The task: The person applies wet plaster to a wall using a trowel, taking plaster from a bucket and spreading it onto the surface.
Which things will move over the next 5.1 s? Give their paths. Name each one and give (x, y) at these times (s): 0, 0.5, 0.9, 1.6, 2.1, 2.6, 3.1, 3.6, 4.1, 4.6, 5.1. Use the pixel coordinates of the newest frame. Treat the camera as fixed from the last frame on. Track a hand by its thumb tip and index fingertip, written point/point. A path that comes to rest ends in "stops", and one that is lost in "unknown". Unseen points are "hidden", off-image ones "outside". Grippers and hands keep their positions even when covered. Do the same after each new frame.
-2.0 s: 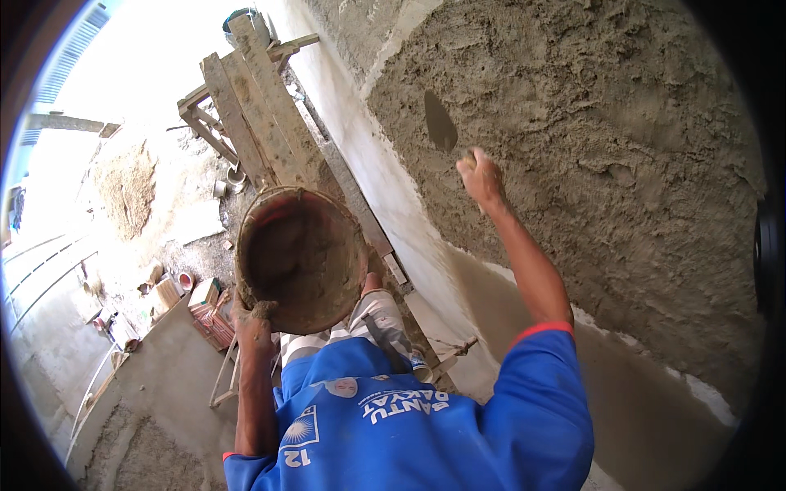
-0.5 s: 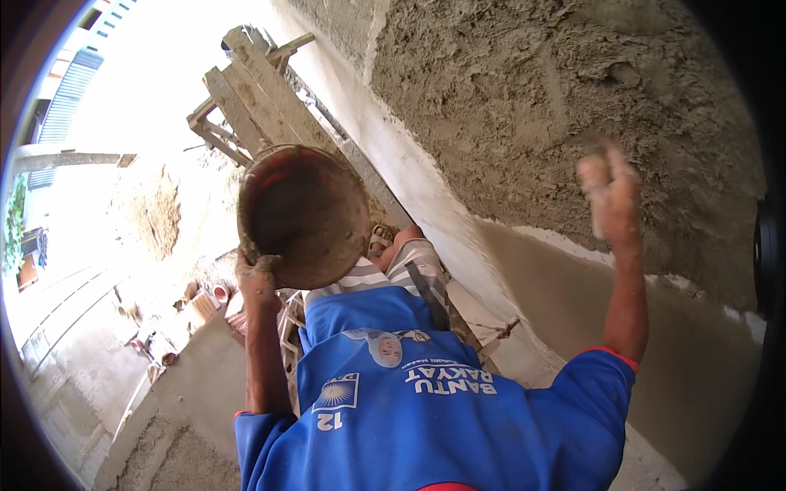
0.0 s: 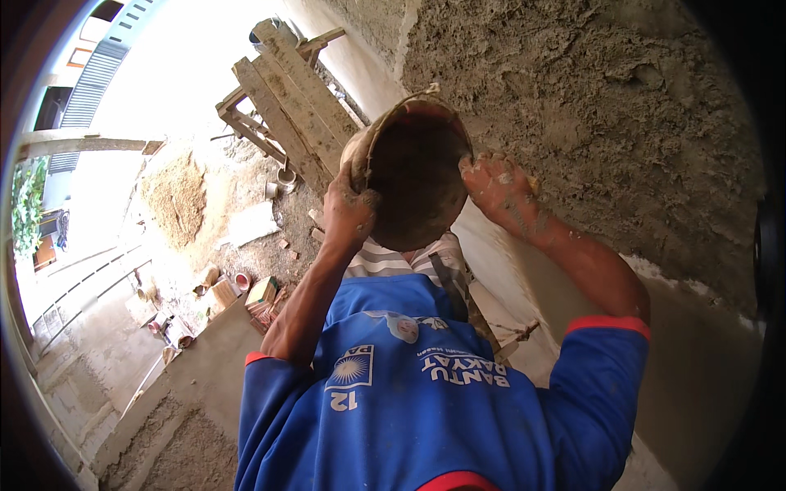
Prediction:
round plaster bucket: (408, 173) (404, 167) (367, 163) (300, 225) (319, 209) (321, 212) (308, 209) (342, 242) (414, 235) (474, 239) (474, 209)
pointed trowel with wooden handle: (467, 169) (416, 197) (423, 161) (543, 131) (504, 108) (583, 104) (419, 170) (636, 71) (466, 201) (465, 257) (496, 217)
left hand: (369, 197)/(362, 162) (368, 194)/(362, 161) (341, 195)/(330, 176) (281, 253)/(268, 239) (296, 245)/(281, 228) (299, 248)/(285, 227) (298, 251)/(285, 232) (324, 281)/(303, 259) (382, 275)/(368, 241) (435, 257)/(428, 213) (427, 247)/(414, 200)
right hand: (483, 182)/(473, 165) (443, 220)/(445, 201) (453, 184)/(456, 165) (539, 136)/(541, 120) (520, 133)/(528, 122) (597, 145)/(608, 130) (531, 178)/(515, 129) (658, 135)/(654, 113) (484, 224)/(482, 208) (481, 274)/(472, 259) (525, 257)/(528, 229)

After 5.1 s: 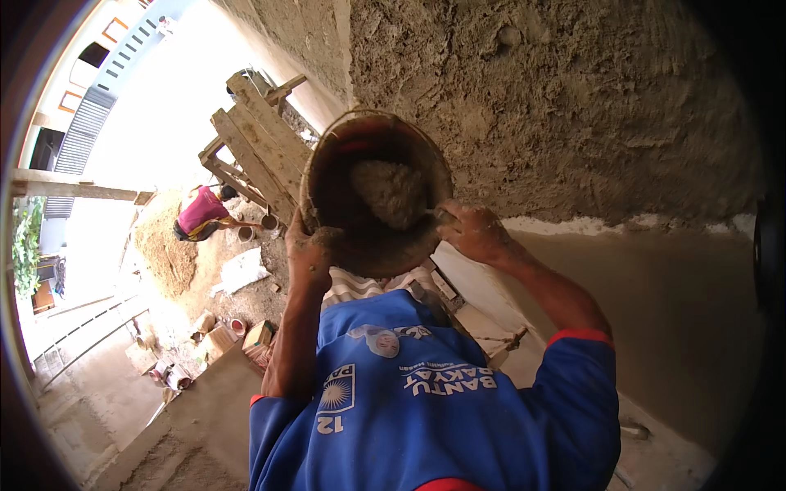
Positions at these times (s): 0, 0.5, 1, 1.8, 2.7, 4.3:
round plaster bucket: (376, 194) (317, 210) (309, 223) (306, 232) (297, 266) (331, 179)
pointed trowel with wooden handle: (408, 203) (387, 196) (477, 125) (550, 52) (511, 129) (371, 171)
left hand: (338, 229)/(327, 195) (291, 248)/(275, 224) (285, 268)/(267, 244) (283, 275)/(264, 250) (279, 306)/(264, 289) (291, 223)/(279, 195)
right hand: (442, 232)/(442, 208) (483, 200)/(470, 184) (521, 157)/(516, 136) (577, 92)/(580, 77) (513, 153)/(503, 135) (428, 200)/(426, 167)

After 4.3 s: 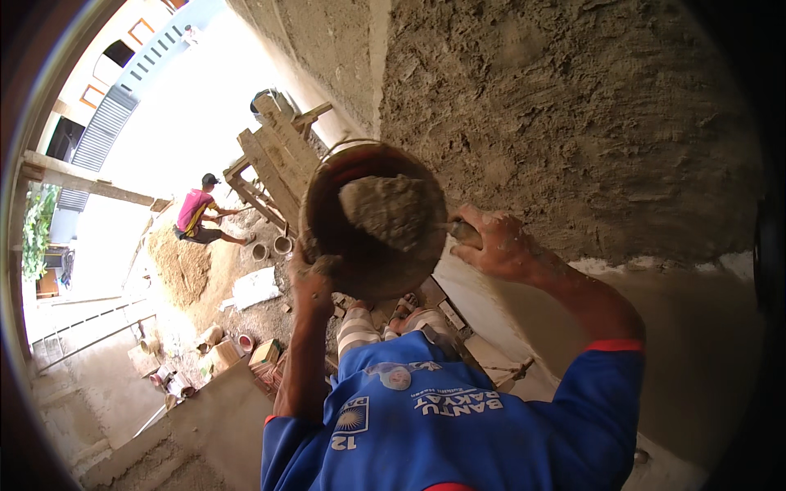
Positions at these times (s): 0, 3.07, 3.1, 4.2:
round plaster bucket: (372, 221) (453, 261) (448, 261) (343, 304)
pointed trowel with wooden handle: (411, 218) (475, 275) (473, 272) (632, 169)
left hand: (335, 258)/(323, 231) (420, 294)/(408, 261) (415, 294)/(403, 262) (331, 341)/(311, 325)
right hand: (458, 247)/(458, 218) (496, 298)/(498, 282) (495, 296)/(497, 280) (638, 224)/(642, 200)

